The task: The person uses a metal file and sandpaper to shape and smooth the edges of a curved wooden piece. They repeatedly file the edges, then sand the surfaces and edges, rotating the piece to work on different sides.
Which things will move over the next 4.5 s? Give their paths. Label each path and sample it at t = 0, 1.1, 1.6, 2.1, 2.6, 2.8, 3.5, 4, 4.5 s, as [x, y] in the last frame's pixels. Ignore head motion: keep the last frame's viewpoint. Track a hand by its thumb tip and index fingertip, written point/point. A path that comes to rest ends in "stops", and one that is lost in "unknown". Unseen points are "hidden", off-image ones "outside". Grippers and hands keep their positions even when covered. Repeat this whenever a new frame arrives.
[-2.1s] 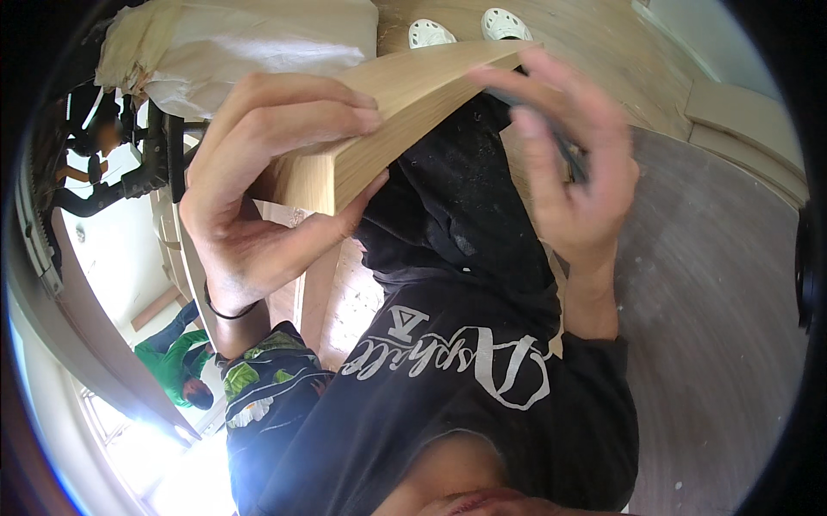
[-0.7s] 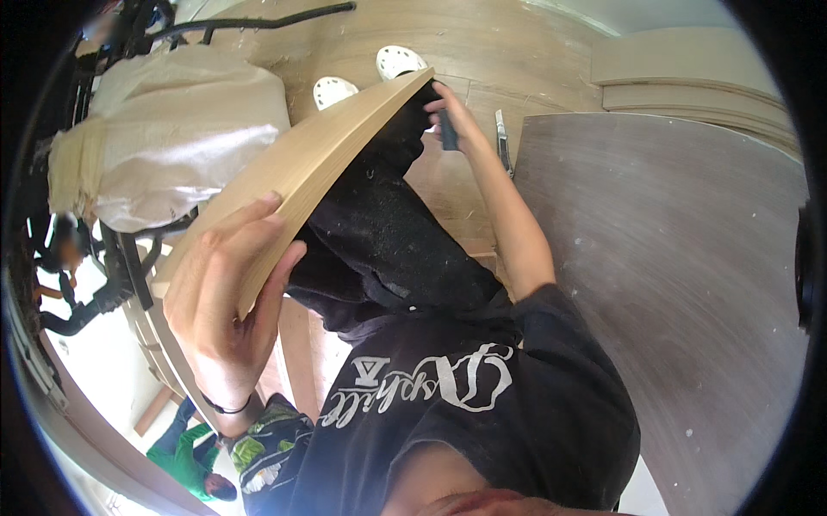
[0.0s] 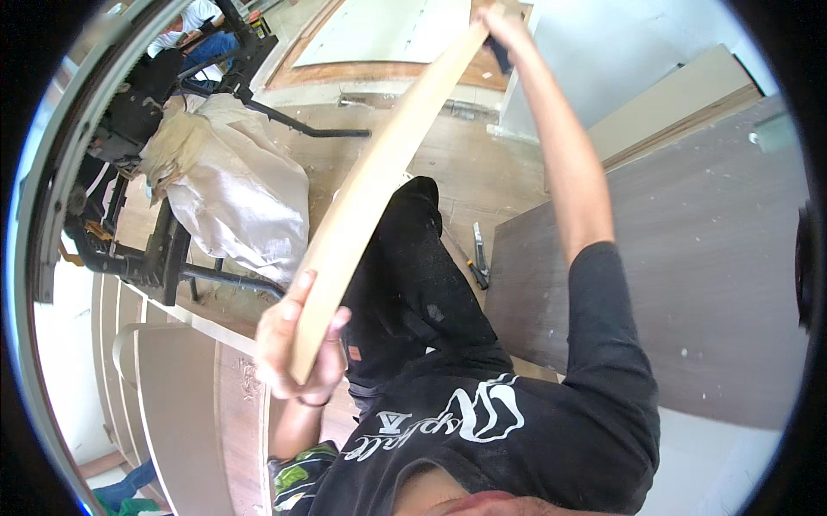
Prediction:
light wooden board: [375, 187] [301, 121] [189, 360] [220, 262] [373, 182] [361, 184] [341, 201] [322, 196] [331, 207]
dark gray sandpaper: [499, 54] hidden outside [527, 47] [411, 53] [396, 67] [407, 105] [440, 193] [428, 174]

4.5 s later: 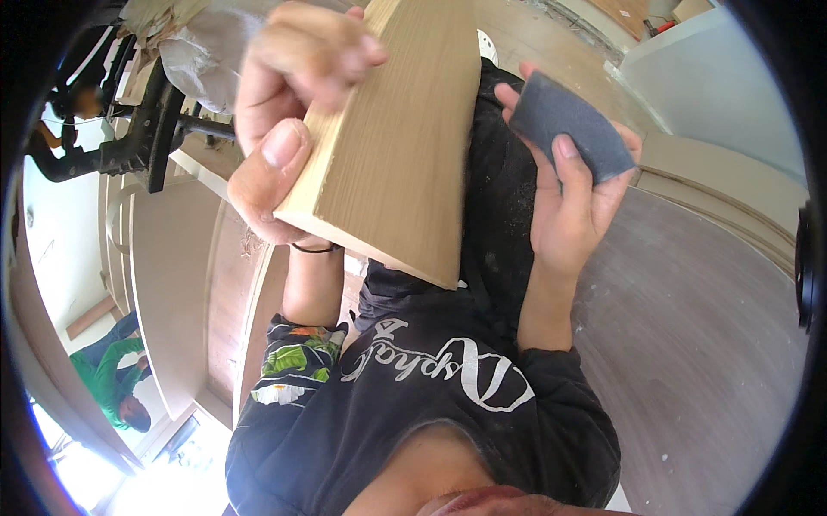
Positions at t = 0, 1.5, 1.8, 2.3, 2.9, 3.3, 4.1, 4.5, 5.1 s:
light wooden board: [401, 135] [343, 142] [351, 131] [372, 110] [376, 104] [380, 100] [378, 105] [365, 99] [418, 130]
dark gray sandpaper: [571, 126] [373, 56] [376, 41] [443, 99] [421, 131] [425, 141] [432, 126] [420, 140] [456, 156]
left hand: [257, 162]/[311, 105] [215, 265]/[293, 128] [218, 245]/[288, 117] [333, 278]/[366, 79] [294, 253]/[369, 76] [297, 249]/[366, 75] [333, 209]/[369, 69] [308, 207]/[354, 69] [291, 187]/[374, 114]
right hand: [557, 129]/[579, 103] [388, 112]/[351, 56] [415, 80]/[399, 11] [426, 112]/[440, 81] [413, 150]/[407, 79] [415, 151]/[408, 89] [420, 153]/[407, 97] [431, 139]/[395, 82] [436, 168]/[474, 135]

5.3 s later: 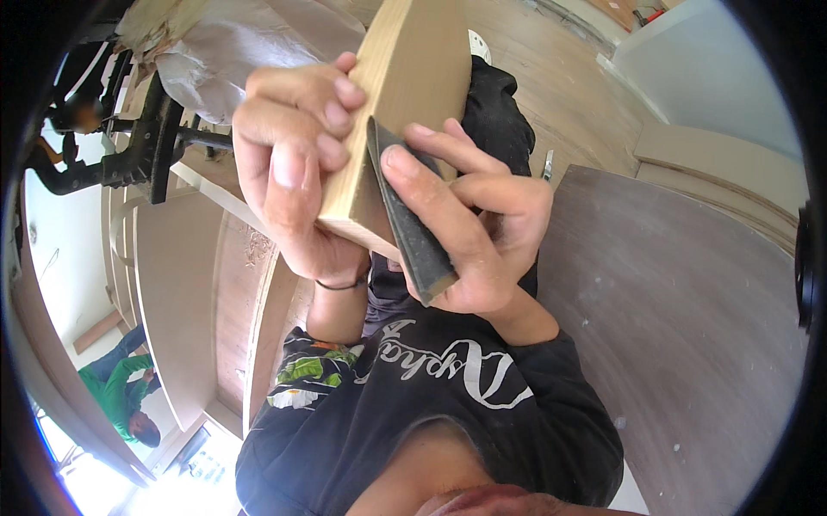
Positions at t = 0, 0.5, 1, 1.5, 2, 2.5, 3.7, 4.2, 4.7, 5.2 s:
light wooden board: [407, 97] [373, 80] [355, 79] [366, 101] [399, 106] [406, 107] [387, 91] [390, 82] [387, 104] [368, 120]
dark gray sandpaper: [411, 217] [414, 236] [454, 235] [524, 224] [466, 255] [483, 275] [388, 221] [376, 233] [372, 331] [495, 203]
left hand: [270, 187]/[324, 145] [311, 219]/[326, 173] [345, 207]/[353, 175] [346, 213]/[379, 59] [384, 239]/[452, 11] [403, 226]/[465, 8] [253, 220]/[305, 141] [264, 218]/[299, 184] [247, 232]/[291, 178] [180, 193]/[158, 146]
right hand: [360, 233]/[384, 156] [363, 258]/[367, 170] [419, 280]/[405, 148] [462, 285]/[539, 159] [409, 275]/[423, 162] [418, 279]/[426, 188] [378, 285]/[375, 172] [343, 252]/[334, 169] [338, 317]/[307, 290] [518, 178]/[526, 179]

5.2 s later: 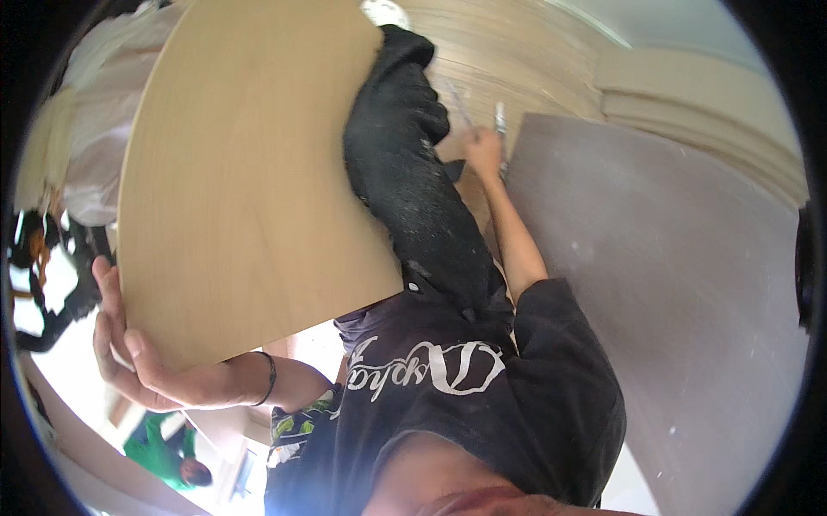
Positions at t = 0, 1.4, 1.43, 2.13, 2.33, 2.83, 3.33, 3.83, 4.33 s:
light wooden board: [252, 181] [253, 262] [254, 260] [248, 269] [246, 265] [237, 268] [236, 314] [234, 261] [189, 249]
metal utility knife: [501, 135] [311, 219] [312, 218] [314, 244] [309, 238] [310, 245] [298, 256] [384, 198] [264, 203]
left hand: [127, 338]/[96, 301] [142, 318]/[165, 202] [144, 312]/[166, 198] [149, 332]/[157, 220] [151, 331]/[163, 222] [144, 326]/[155, 216] [172, 370]/[165, 258] [185, 286]/[153, 267] [149, 335]/[144, 284]
right hand: [470, 139]/[479, 138] [267, 237]/[249, 221] [268, 237]/[250, 221] [266, 259]/[247, 238] [263, 259]/[241, 236] [268, 266]/[245, 242] [272, 259]/[248, 222] [380, 110]/[365, 114] [236, 247]/[204, 198]

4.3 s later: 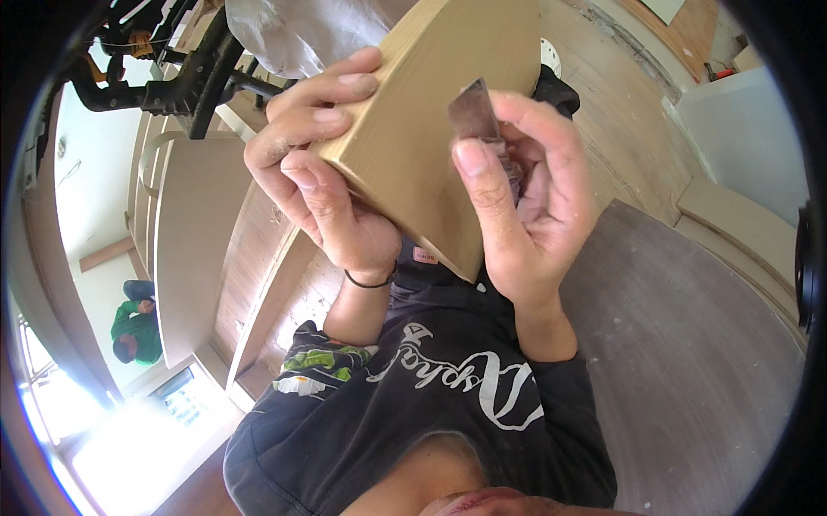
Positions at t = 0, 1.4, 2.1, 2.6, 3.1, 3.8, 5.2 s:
light wooden board: [433, 116] [533, 99] [566, 140] [562, 147] [562, 153] [568, 157] [515, 154]
metal utility knife: [491, 142] [740, 147] [703, 61] [728, 98] [730, 92] [754, 118] hidden
left hand: [281, 167]/[316, 110] [580, 230]/[523, 141] [607, 241]/[554, 103] [608, 245]/[502, 94] [617, 239]/[519, 70] [601, 246]/[566, 90] [585, 217]/[490, 104]
right hand: [457, 157]/[481, 90] [720, 114]/[714, 75] [608, 44]/[591, 17] [623, 87]/[613, 65] [623, 91]/[609, 71] [646, 114]/[611, 82] unknown

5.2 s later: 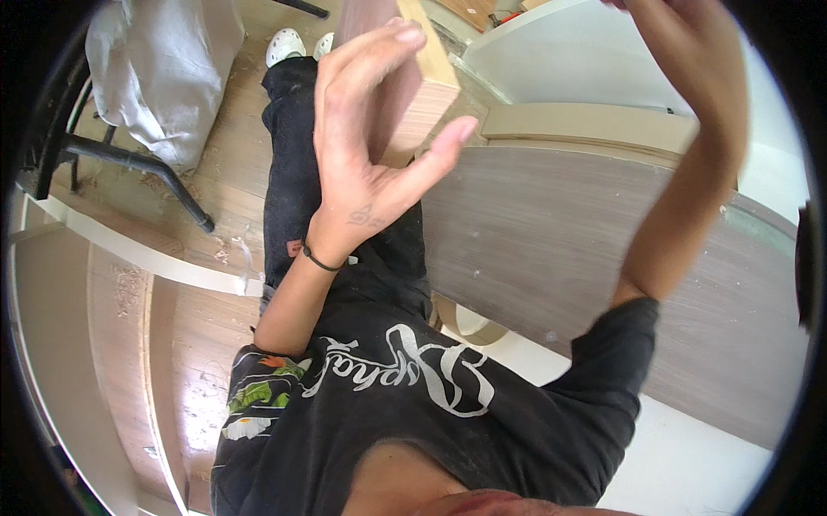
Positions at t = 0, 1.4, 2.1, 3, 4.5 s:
light wooden board: [401, 77] [389, 36] [355, 28] [344, 49] [373, 156]
flat metal file: hidden hidden hidden [401, 130] [386, 111]
left hand: [455, 119]/[400, 31] [387, 154]/[393, 117] [258, 117]/[333, 124] [242, 119]/[272, 83] [391, 150]/[428, 20]
right hand: outside [396, 166]/[404, 163] [379, 179]/[384, 169] [394, 158]/[390, 162] [429, 179]/[398, 176]

